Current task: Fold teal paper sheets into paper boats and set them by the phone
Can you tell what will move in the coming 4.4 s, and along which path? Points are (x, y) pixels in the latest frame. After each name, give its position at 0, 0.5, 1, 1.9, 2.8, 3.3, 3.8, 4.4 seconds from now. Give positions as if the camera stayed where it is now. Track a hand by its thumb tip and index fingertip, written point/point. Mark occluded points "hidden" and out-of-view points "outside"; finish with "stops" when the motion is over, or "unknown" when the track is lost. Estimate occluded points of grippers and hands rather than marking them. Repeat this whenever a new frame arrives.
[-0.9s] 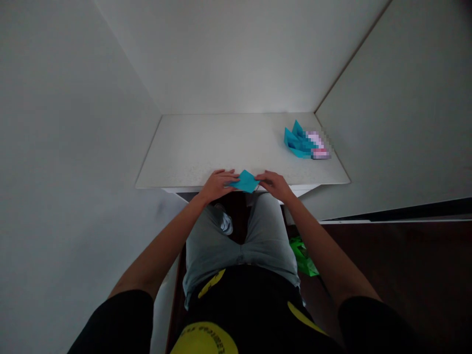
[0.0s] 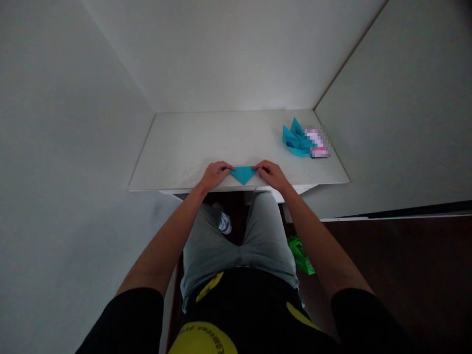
teal paper folded into a boat: (243, 174) (249, 159) (255, 166) (252, 169) (252, 165) (255, 158) (248, 161) (244, 165)
left hand: (230, 171)/(233, 171) (238, 162)/(236, 162) (255, 173)/(250, 168) (241, 168)/(249, 160) (248, 159)/(247, 163) (240, 154)/(239, 159) (228, 160)/(224, 155) (245, 180)/(244, 166)
right hand: (256, 170)/(253, 171) (256, 163)/(261, 155) (254, 164)/(256, 165) (259, 165)/(255, 161) (257, 160)/(259, 166) (268, 153)/(270, 159) (265, 156)/(269, 158) (250, 171)/(244, 162)

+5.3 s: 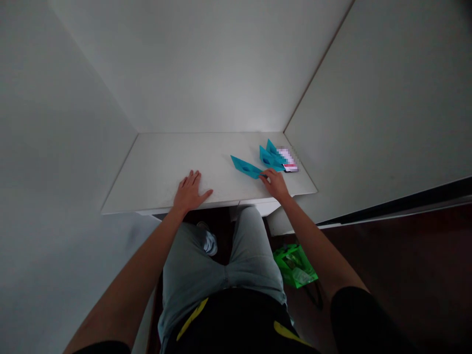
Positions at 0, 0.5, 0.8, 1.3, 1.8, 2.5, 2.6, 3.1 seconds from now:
teal paper folded into a boat: (247, 168) (264, 165) (267, 161) stops
opened teal paper boat: (271, 160) (271, 160) (271, 160) (233, 172) (227, 173) (219, 173) (219, 174) (227, 175)
left hand: (209, 189)/(201, 174) (208, 189)/(201, 174) (208, 189)/(201, 174) (208, 190)/(202, 174) (208, 184)/(202, 172) (213, 175)/(212, 168) (214, 176)/(212, 171) (215, 179)/(213, 173)
right hand: (260, 176)/(258, 176) (275, 169)/(275, 168) (269, 171)/(272, 167) (247, 175)/(242, 176) (234, 177)/(232, 178) (229, 176)/(227, 169) (229, 175)/(227, 169) (255, 176)/(258, 166)

